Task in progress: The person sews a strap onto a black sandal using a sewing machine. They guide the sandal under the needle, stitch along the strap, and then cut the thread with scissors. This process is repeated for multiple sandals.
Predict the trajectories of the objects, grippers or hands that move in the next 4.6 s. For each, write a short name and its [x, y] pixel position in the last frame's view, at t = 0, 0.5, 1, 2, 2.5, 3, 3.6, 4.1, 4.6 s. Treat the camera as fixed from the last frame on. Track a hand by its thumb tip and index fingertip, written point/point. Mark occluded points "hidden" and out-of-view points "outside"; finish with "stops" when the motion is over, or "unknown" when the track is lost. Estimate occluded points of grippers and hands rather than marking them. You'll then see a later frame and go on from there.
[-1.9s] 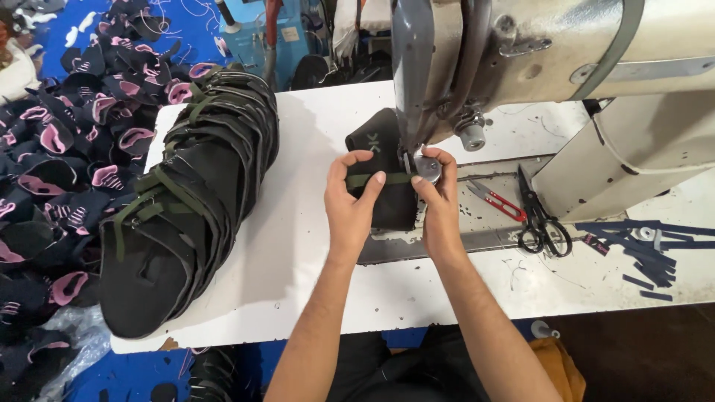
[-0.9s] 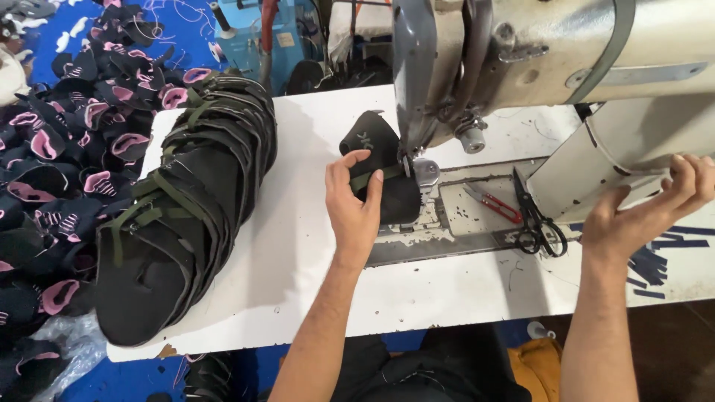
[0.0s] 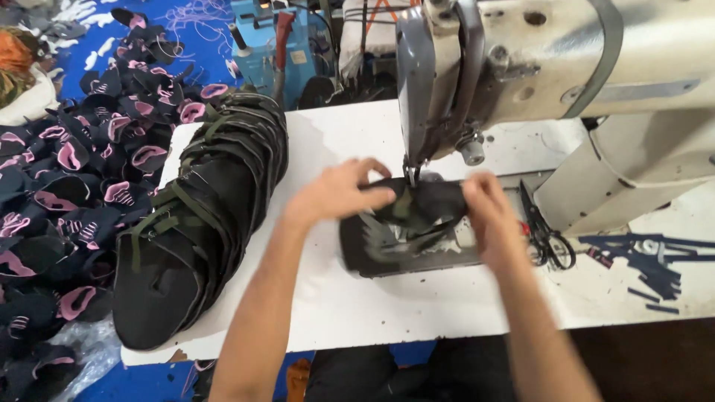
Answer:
black sandal upper with green strap: [404, 218] [431, 233] [424, 219] [408, 205] [413, 204] [414, 211] [420, 213] [407, 214] [411, 217]
left hand: [388, 201]/[386, 178] [410, 211]/[419, 204] [413, 235]/[417, 231] [374, 218]/[362, 208] [384, 181]/[383, 179] [369, 178]/[392, 187] [415, 238]/[373, 177] [344, 223]/[337, 194] [357, 227]/[344, 198]
right hand: [464, 189]/[467, 183] [434, 202]/[441, 183] [430, 199]/[441, 182] [442, 186]/[446, 176] [431, 197]/[429, 173] [432, 192]/[433, 180] [431, 234]/[456, 179] [469, 216]/[500, 173] [468, 215]/[471, 185]

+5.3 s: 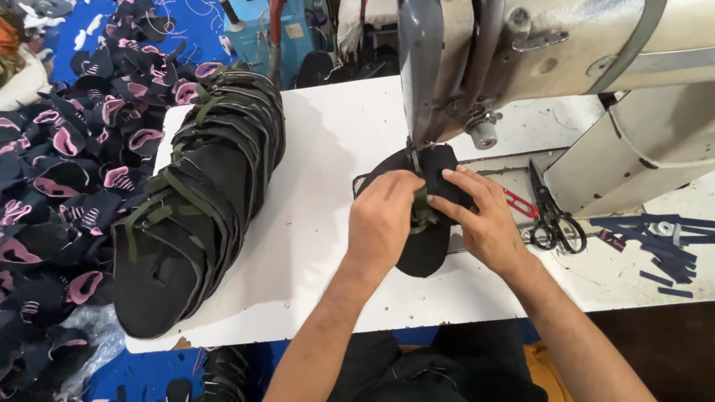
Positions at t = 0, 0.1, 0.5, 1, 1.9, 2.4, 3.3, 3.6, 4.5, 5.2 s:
black sandal upper with green strap: [422, 212] [422, 211] [418, 201] [420, 207] [420, 205] [424, 204] [412, 187] [412, 188] [407, 185] [416, 178]
left hand: [414, 198]/[422, 182] [406, 192]/[413, 183] [415, 210]/[419, 199] [409, 201]/[415, 192] [406, 195]/[411, 182] [409, 191]/[414, 178] [398, 167]/[385, 162] [394, 169]/[387, 160] [360, 165]/[366, 163] [393, 203]/[396, 183]
right hand: [462, 211]/[432, 200] [462, 209]/[431, 197] [463, 212]/[428, 182] [458, 199]/[426, 172] [460, 191]/[426, 159] [459, 193]/[427, 158] [433, 161]/[431, 149] [432, 158]/[424, 158] [431, 155]/[430, 166] [442, 208]/[433, 191]

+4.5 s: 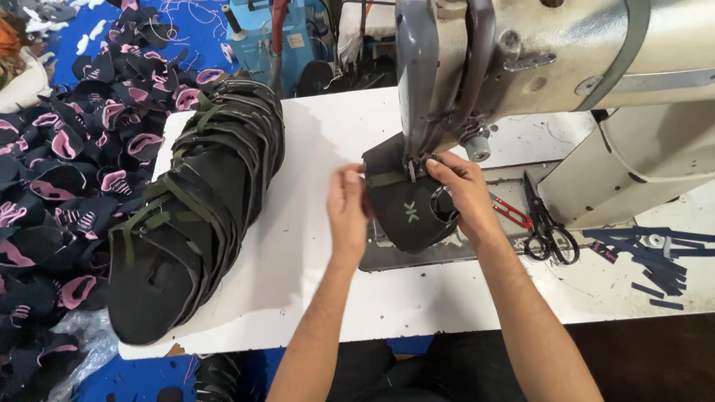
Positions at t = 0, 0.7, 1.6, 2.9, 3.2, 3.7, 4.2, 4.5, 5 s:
black sandal upper with green strap: [407, 192] [419, 189] [433, 153] [391, 161] [390, 149] [399, 142] [380, 139] [357, 187] [330, 218]
left hand: [362, 171]/[368, 170] [393, 209]/[397, 190] [398, 177]/[401, 176] [385, 153]/[367, 115] [392, 159]/[368, 109] [393, 138]/[374, 98] [371, 144]/[347, 116] [342, 186]/[311, 168] [336, 186]/[325, 197]
right hand: [431, 164]/[430, 174] [441, 215]/[433, 198] [443, 199]/[420, 187] unknown

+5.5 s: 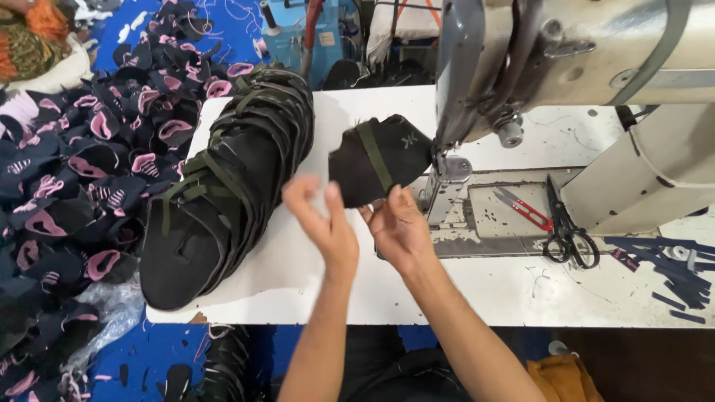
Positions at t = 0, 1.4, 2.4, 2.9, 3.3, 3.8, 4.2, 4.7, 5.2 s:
black sandal upper with green strap: [378, 160] [383, 152] [292, 197] [292, 197] [363, 177] [438, 131] stops
black sandal upper with green strap: [182, 248] [182, 248] [182, 248] [184, 275] [262, 263] [356, 227] [370, 226] [421, 268] [450, 209]
left hand: [332, 187]/[317, 178] [363, 158]/[371, 154] [285, 236]/[281, 230] [198, 259]/[202, 259] [319, 279]/[312, 273] [399, 256]/[399, 242] [404, 255]/[385, 234] [453, 304]/[438, 256] [455, 200]/[432, 170]
right hand: [404, 190]/[390, 183] [424, 164]/[405, 158] [358, 244]/[351, 229] [242, 265]/[228, 224] [375, 224]/[368, 217] [410, 266]/[416, 257] [433, 277]/[433, 276] [484, 281]/[490, 249] [477, 179]/[493, 161]

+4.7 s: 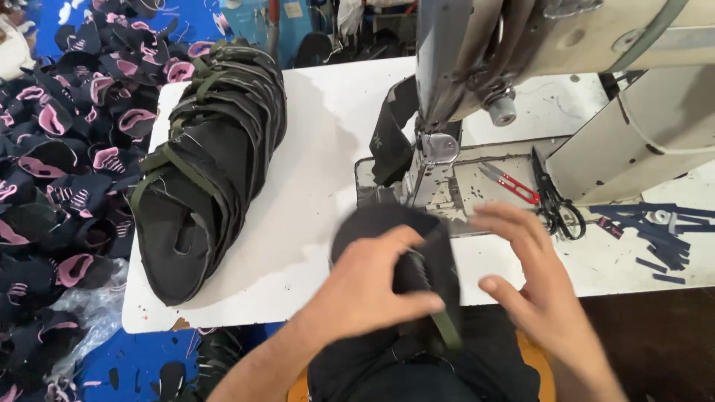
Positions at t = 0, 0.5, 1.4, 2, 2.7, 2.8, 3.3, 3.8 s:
black sandal upper with green strap: [395, 132] [395, 132] [395, 132] [462, 83] hidden hidden hidden hidden
black sandal upper with green strap: [402, 262] [429, 197] [419, 188] [419, 188] [434, 189] [433, 193] [415, 188] [415, 188]
red thread snips: [512, 184] [510, 180] [505, 169] [516, 169] [545, 168] stops
left hand: [436, 302]/[417, 251] [432, 190]/[407, 160] [389, 125]/[372, 99] [429, 76]/[420, 28] [436, 165]/[438, 141] [438, 166]/[442, 146] [419, 198]/[427, 197] [417, 183]/[427, 181]
right hand: [466, 276]/[470, 242] [454, 165]/[470, 145] [498, 177]/[504, 160] [495, 113]/[497, 96] [492, 147]/[491, 144] [467, 132]/[464, 127] [439, 156]/[445, 130] [437, 141]/[442, 124]

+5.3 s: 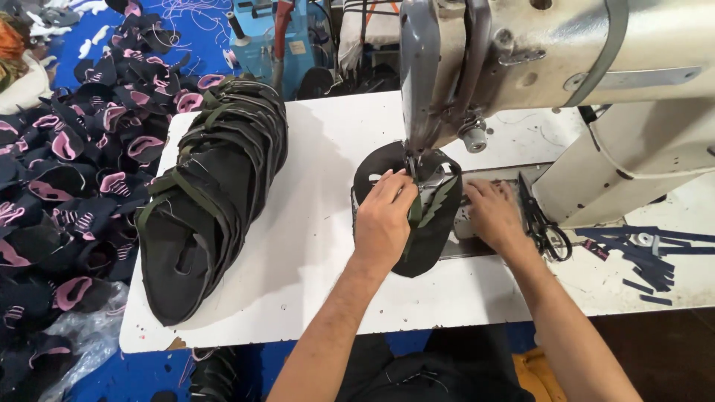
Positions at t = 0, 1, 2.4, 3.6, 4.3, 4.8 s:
black sandal upper with green strap: [413, 208] [408, 224] [403, 189] [417, 195] [415, 169] [394, 154]
left hand: [401, 196]/[414, 186] [398, 164]/[397, 162] [395, 171]/[378, 167] [392, 217]/[405, 198] [394, 191]/[399, 169] [401, 199]/[396, 170]
right hand: [469, 204]/[466, 184] [660, 183]/[697, 157] [665, 180]/outside [446, 232]/[434, 194] [449, 206]/[432, 176] [501, 195]/[480, 157]

